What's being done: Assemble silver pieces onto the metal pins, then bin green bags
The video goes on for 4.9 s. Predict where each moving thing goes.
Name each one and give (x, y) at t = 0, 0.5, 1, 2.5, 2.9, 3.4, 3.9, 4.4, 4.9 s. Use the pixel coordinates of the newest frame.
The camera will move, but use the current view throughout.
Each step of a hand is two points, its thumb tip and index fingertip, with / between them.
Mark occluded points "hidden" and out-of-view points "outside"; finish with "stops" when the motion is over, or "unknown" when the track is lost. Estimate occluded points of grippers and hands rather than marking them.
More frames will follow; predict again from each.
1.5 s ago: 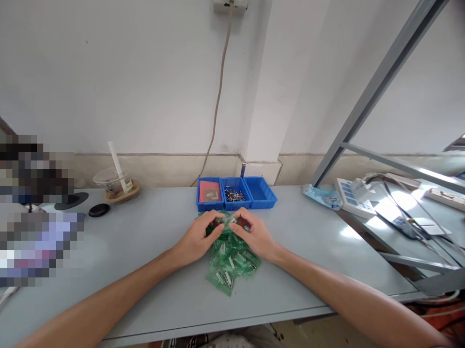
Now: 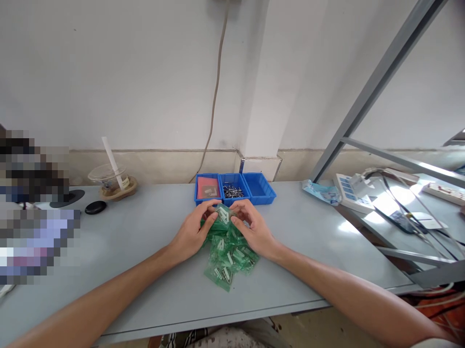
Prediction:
left hand: (216, 213)/(220, 210) (218, 218)/(220, 214) (217, 214)/(216, 225) (221, 223)/(224, 205) (221, 222)/(223, 216) (224, 230)/(230, 225) (220, 224)/(227, 216) (216, 220)/(227, 214) (217, 221)/(227, 212)

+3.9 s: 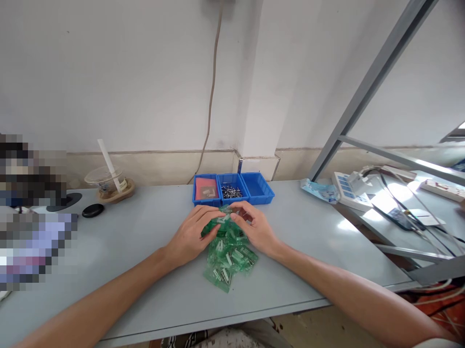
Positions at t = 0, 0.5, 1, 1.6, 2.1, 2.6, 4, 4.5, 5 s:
small green bag of metal parts: (226, 215) (225, 215) (225, 214) (254, 183) (256, 193) stops
left hand: (218, 225)/(226, 217) (214, 221)/(225, 215) (216, 222)/(225, 213) (217, 223)/(223, 212) (220, 229)/(225, 225) (222, 231)/(225, 225) (219, 222)/(222, 223) (218, 219)/(220, 221) (219, 220)/(218, 208)
right hand: (232, 214)/(231, 211) (232, 217)/(228, 220) (235, 215)/(229, 218) (264, 187)/(257, 187) (259, 190)/(256, 194) (257, 192)/(257, 194) (232, 228)/(227, 223) (231, 230)/(222, 227) (236, 220)/(228, 216)

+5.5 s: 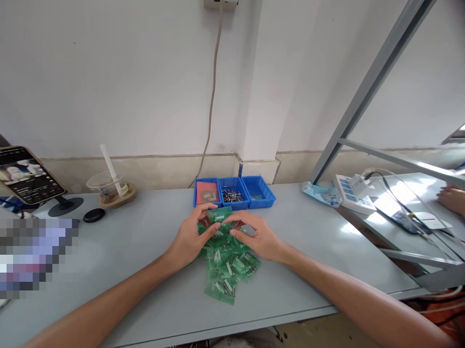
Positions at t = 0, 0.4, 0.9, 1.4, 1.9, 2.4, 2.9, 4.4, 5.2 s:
left hand: (219, 223)/(216, 208) (220, 226)/(221, 211) (221, 230)/(225, 214) (223, 228)/(223, 217) (222, 226)/(217, 235) (221, 224)/(215, 233) (218, 222)/(218, 226) (223, 234)/(221, 221) (223, 234)/(221, 216)
right hand: (233, 231)/(225, 224) (233, 234)/(226, 239) (234, 234)/(233, 248) (233, 231)/(237, 247) (233, 236)/(231, 245) (233, 226)/(242, 226) (236, 223)/(247, 230) (241, 216)/(238, 212) (237, 221)/(237, 216)

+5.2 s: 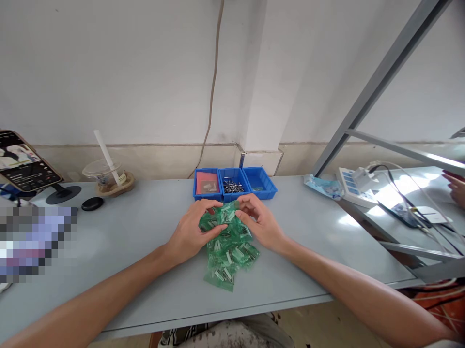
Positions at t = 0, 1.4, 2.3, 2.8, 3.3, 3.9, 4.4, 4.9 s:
left hand: (223, 225)/(222, 206) (222, 222)/(221, 210) (219, 218)/(217, 201) (224, 221)/(225, 205) (219, 217)/(224, 209) (217, 214)/(225, 207) (223, 218)/(226, 201) (221, 220)/(225, 206)
right hand: (238, 212)/(237, 207) (233, 220)/(230, 201) (236, 210)/(238, 209) (239, 208)/(232, 203) (234, 215)/(228, 203) (236, 213)/(229, 205) (239, 208)/(234, 207) (237, 213)/(232, 214)

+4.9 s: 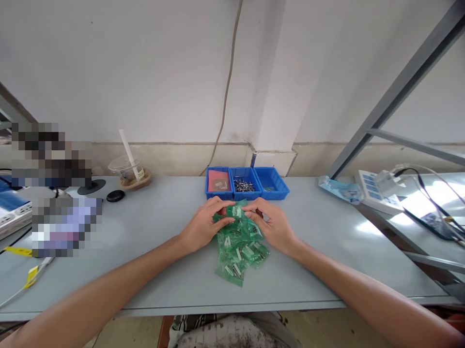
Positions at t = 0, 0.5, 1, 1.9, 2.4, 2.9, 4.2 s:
small green bag of metal parts: (238, 212) (238, 213) (239, 216) (239, 215) (237, 214) (243, 206) (271, 186)
left hand: (233, 218)/(237, 204) (231, 217)/(237, 208) (236, 224)/(237, 216) (234, 221)/(233, 220) (234, 216)/(224, 223) (228, 208)/(231, 218) (227, 215)/(230, 210)
right hand: (248, 212)/(243, 213) (242, 219)/(243, 210) (245, 213)/(247, 220) (244, 218)/(244, 218) (250, 210)/(248, 209) (253, 206)/(251, 206) (243, 219)/(231, 208)

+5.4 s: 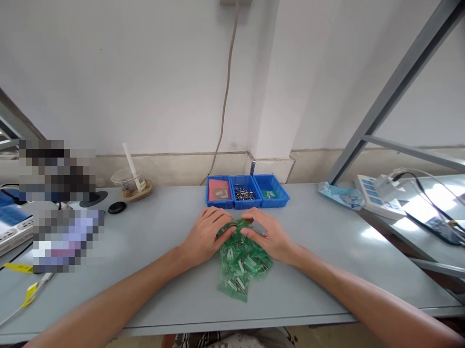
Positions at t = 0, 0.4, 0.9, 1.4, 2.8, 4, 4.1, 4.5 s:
left hand: (234, 228)/(234, 228) (234, 227)/(234, 227) (235, 230)/(232, 232) (238, 229)/(225, 233) (237, 229)/(235, 233) stops
right hand: (244, 227)/(241, 224) (242, 226)/(245, 227) (241, 228)/(243, 226) (243, 225)/(249, 232) (244, 227)/(245, 233) (243, 225)/(245, 230) stops

